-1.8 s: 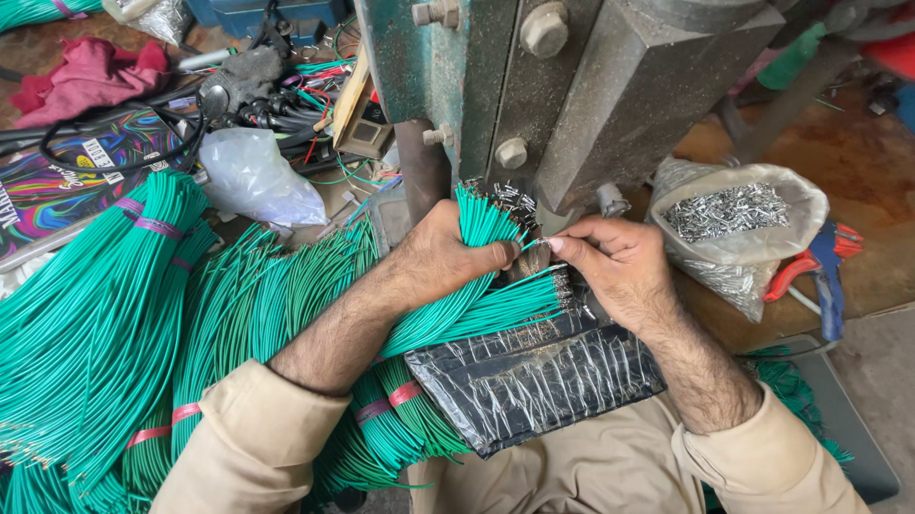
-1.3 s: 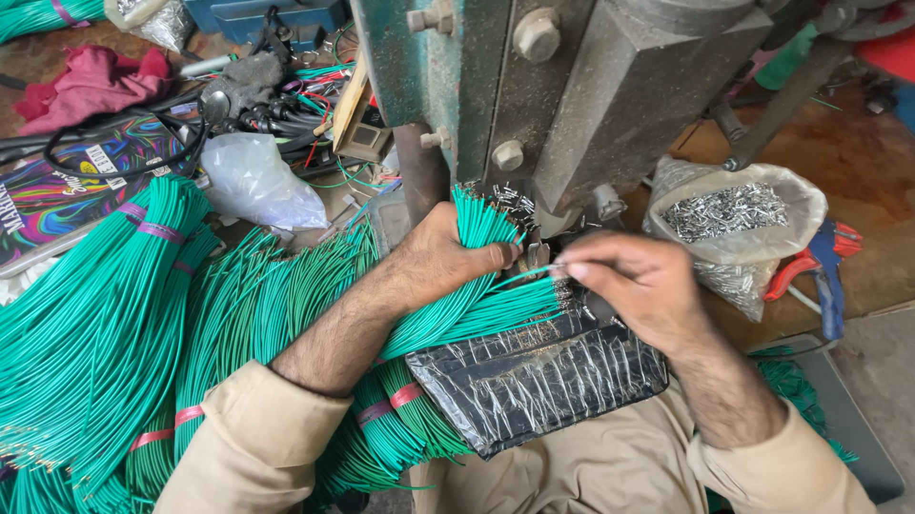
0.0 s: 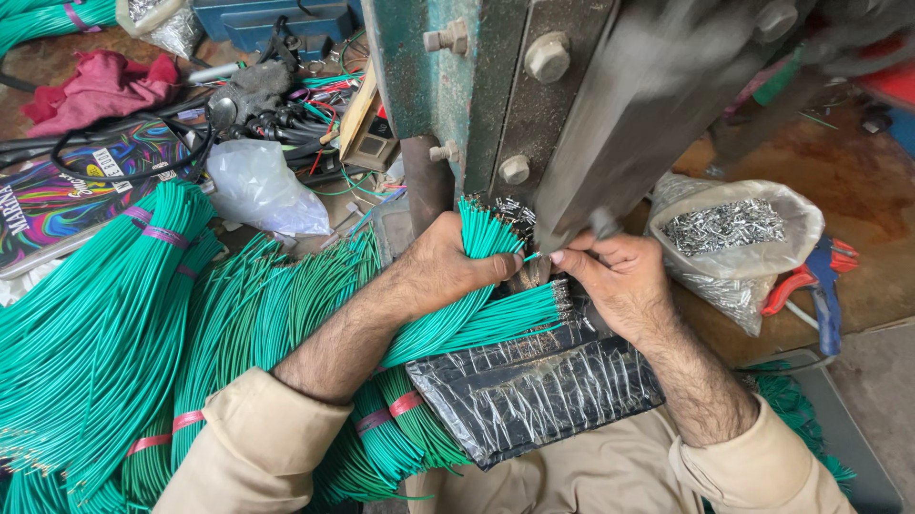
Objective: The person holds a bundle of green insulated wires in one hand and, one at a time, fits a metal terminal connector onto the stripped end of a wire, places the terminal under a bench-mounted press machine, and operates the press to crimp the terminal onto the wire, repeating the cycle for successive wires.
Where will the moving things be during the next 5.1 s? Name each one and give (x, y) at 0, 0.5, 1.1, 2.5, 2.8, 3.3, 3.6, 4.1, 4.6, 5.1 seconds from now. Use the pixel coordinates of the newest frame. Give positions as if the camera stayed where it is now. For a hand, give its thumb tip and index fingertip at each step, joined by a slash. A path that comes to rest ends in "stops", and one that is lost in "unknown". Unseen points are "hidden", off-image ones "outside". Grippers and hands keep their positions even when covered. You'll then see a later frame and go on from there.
handful of metal terminals: hidden hidden hidden (694, 241) (711, 227) (591, 318) (587, 322) (576, 319) stops
small metal terminal: hidden (579, 298) (545, 253) hidden hidden hidden hidden hidden hidden hidden
small metal terminal: hidden hidden hidden hidden hidden hidden hidden (596, 271) (536, 254) (540, 254)
right hand: (560, 257)/(557, 257) (585, 306)/(577, 293) (566, 262)/(561, 249) (702, 249)/(700, 238) (728, 217)/(726, 210) (611, 335)/(601, 325) (626, 320)/(609, 307) (601, 278)/(601, 268) (548, 256)/(543, 252) (550, 257)/(548, 252)

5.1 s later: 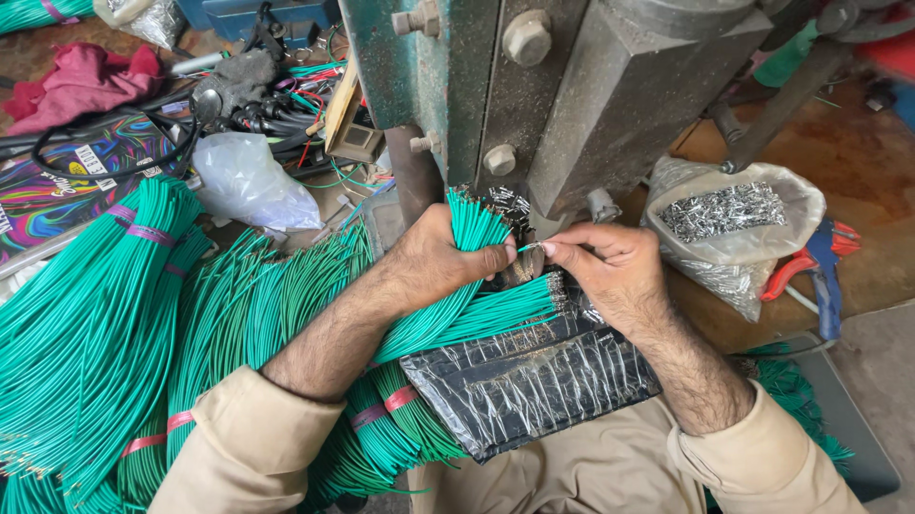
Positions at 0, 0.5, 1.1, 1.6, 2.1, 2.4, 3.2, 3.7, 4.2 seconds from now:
small metal terminal: hidden hidden (582, 250) (538, 246) (537, 246) hidden hidden hidden hidden
small metal terminal: hidden hidden hidden hidden hidden hidden (539, 247) (533, 247) (545, 265)
left hand: (513, 256)/(505, 254) (506, 264)/(509, 261) (504, 258)/(504, 253) (505, 259)/(507, 261) (505, 263)/(507, 260) (508, 269)/(509, 261) (499, 260)/(499, 258) stops
right hand: (552, 249)/(550, 243) (599, 293)/(594, 277) (597, 258)/(588, 247) (549, 250)/(544, 245) (550, 257)/(543, 246) (589, 295)/(583, 277) (563, 251)/(560, 238) (546, 251)/(544, 247) (573, 279)/(564, 266)

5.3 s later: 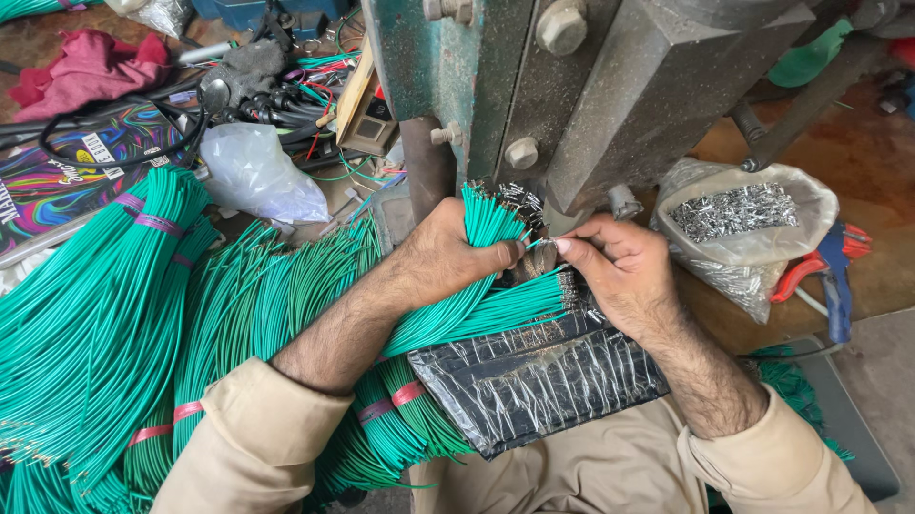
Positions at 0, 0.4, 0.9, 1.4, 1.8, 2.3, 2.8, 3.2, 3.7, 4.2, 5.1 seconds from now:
small metal terminal: hidden hidden hidden hidden (583, 237) (549, 242) (551, 241) hidden hidden hidden hidden
right hand: (565, 245)/(561, 240) (567, 245)/(567, 240) (603, 266)/(594, 254) (621, 300)/(626, 287) (598, 246)/(593, 232) (562, 245)/(559, 242) (565, 253)/(559, 244) (617, 299)/(609, 287) (578, 245)/(574, 234) (562, 245)/(560, 243) (618, 266)/(608, 261)

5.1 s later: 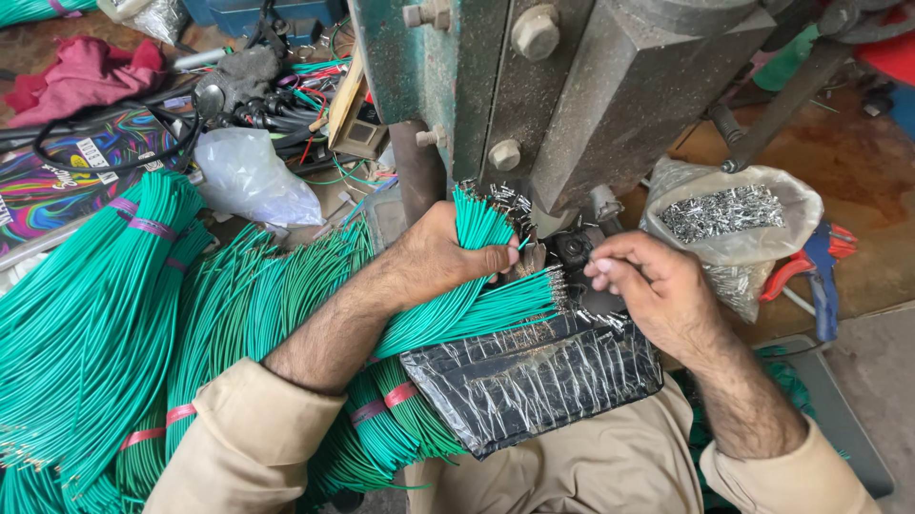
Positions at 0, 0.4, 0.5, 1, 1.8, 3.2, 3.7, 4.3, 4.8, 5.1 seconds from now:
small metal terminal: (590, 260) (542, 239) (537, 240) (540, 241) hidden hidden hidden hidden hidden hidden
small metal terminal: hidden hidden hidden hidden (581, 249) (544, 258) (542, 261) (542, 258) hidden hidden
small metal terminal: hidden hidden hidden hidden hidden hidden (576, 244) (537, 242) (544, 260) hidden
right hand: (605, 264)/(596, 259) (555, 242)/(549, 237) (550, 245)/(545, 240) (554, 253)/(545, 244) (593, 254)/(586, 243) (604, 311)/(596, 294) (591, 250)/(584, 240) (551, 246)/(551, 243) (574, 269)/(563, 258) (601, 285)/(597, 277)

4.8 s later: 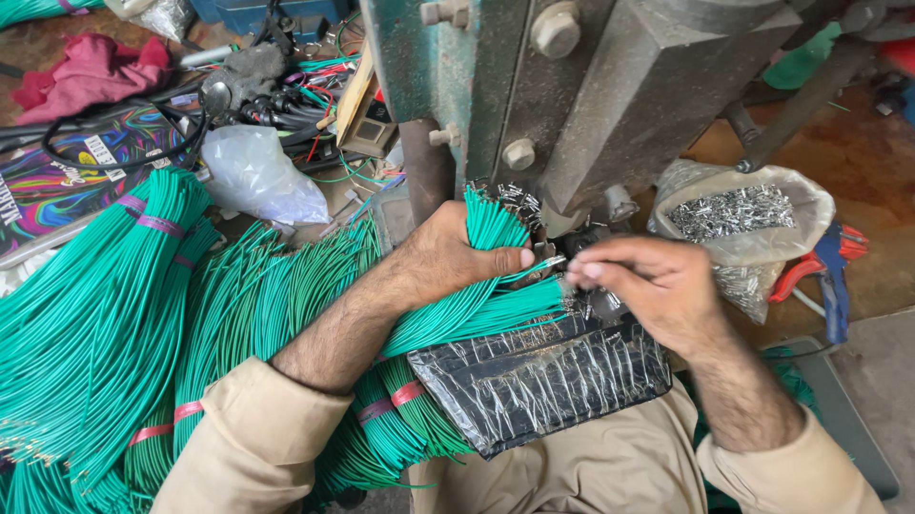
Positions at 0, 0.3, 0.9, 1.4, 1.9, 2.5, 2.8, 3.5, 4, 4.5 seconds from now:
small metal terminal: hidden hidden hidden hidden (611, 294) (554, 239) (548, 245) hidden hidden hidden
small metal terminal: hidden hidden hidden hidden hidden hidden hidden (620, 298) (551, 241) (548, 245)
right hand: (590, 270)/(579, 259) (616, 286)/(611, 278) (567, 242)/(564, 239) (563, 245)/(560, 242) (621, 305)/(621, 285) (573, 243)/(570, 236) (562, 244)/(562, 243) (633, 301)/(624, 286) (572, 245)/(568, 233) (562, 244)/(562, 245)

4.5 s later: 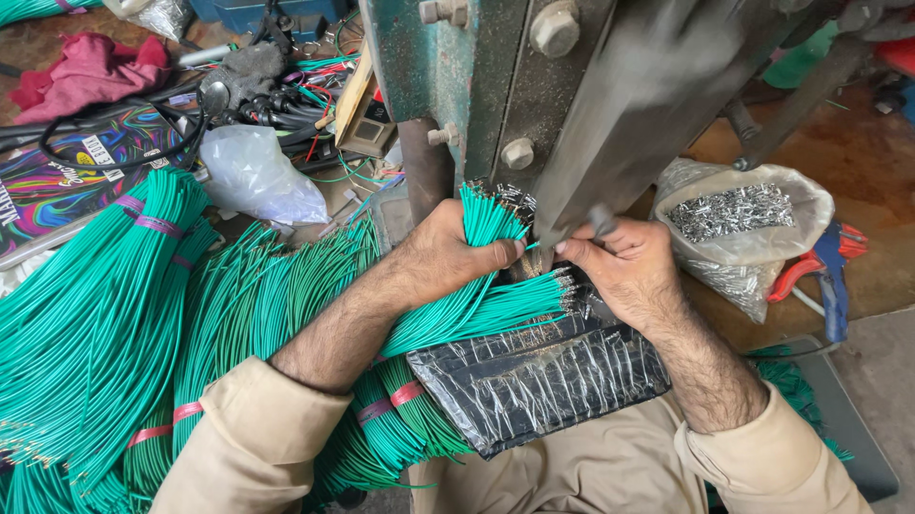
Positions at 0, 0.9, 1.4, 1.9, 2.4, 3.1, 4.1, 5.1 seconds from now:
small metal terminal: hidden hidden (590, 255) (547, 240) (550, 249) hidden hidden hidden
small metal terminal: hidden hidden hidden hidden hidden (577, 236) (572, 279) hidden
right hand: (563, 244)/(563, 245) (595, 274)/(588, 263) (604, 259)/(594, 250) (559, 246)/(556, 240) (569, 261)/(562, 249) (592, 247)/(586, 233) (591, 285)/(582, 272) (562, 244)/(557, 241)

